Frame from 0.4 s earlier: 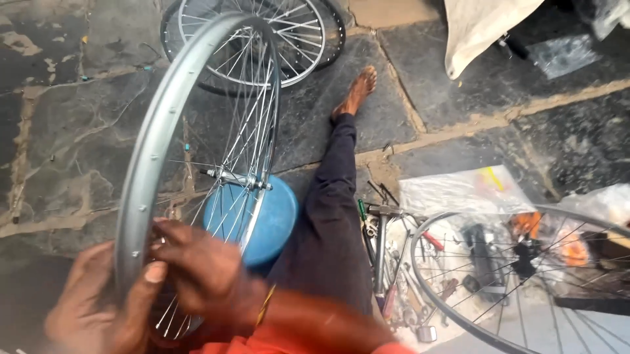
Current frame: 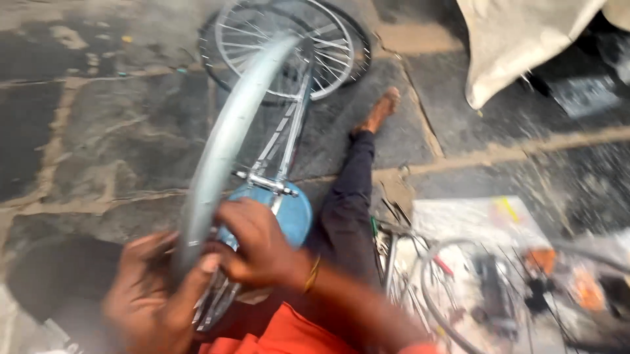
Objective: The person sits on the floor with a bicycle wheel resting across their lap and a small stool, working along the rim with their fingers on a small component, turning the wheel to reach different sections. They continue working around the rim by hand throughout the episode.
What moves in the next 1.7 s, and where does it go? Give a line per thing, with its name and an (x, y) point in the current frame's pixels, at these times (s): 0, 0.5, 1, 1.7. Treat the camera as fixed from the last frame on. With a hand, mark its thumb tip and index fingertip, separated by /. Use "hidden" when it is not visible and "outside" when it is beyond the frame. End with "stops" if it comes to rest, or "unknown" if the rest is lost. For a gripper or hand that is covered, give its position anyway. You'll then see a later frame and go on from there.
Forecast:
silver spoked bicycle wheel without tire: (251, 177) (251, 171) (242, 167) (226, 178)
small metal spoke key: (224, 231) (249, 223) (262, 220) (279, 217)
left hand: (209, 257)/(183, 235) (226, 247)/(212, 225) (229, 255)/(190, 231) (230, 263)/(215, 245)
right hand: (206, 252)/(205, 219) (251, 232)/(257, 218) (251, 246)/(245, 202) (273, 219)/(264, 188)

